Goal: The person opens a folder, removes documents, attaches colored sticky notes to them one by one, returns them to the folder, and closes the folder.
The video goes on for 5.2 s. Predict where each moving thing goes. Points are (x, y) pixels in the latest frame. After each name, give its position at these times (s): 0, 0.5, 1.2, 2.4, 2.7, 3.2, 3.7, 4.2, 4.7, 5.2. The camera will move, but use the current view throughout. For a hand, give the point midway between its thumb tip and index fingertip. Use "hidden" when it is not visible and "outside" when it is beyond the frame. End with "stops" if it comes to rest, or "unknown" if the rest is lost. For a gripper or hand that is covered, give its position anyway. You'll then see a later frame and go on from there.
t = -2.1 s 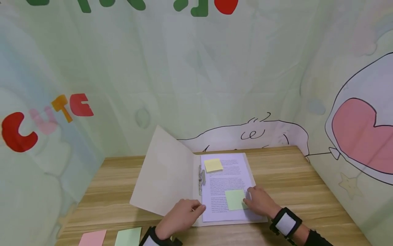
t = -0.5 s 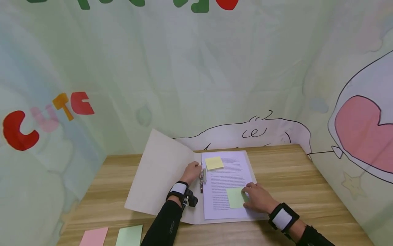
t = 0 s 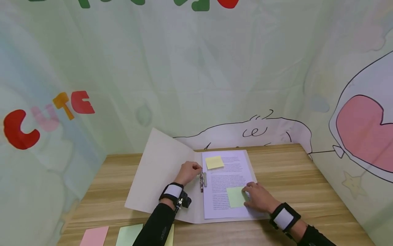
left hand: (195, 168) (195, 176) (192, 184) (193, 184) (193, 187) (195, 187) (196, 187) (196, 188) (199, 197) (193, 224)

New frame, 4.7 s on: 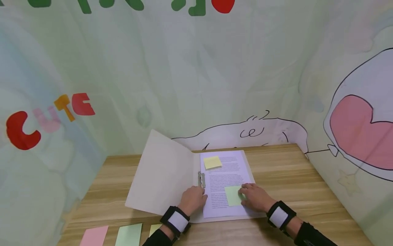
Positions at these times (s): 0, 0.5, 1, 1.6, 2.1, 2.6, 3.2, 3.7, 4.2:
white folder with metal clip: (190, 180) (190, 180) (190, 180) (192, 179) (199, 179) (212, 178) (223, 174) (226, 176) (229, 179)
left hand: (197, 196) (191, 222) (165, 222) (169, 199) (179, 192) (195, 194) (203, 200) (205, 201) (207, 198)

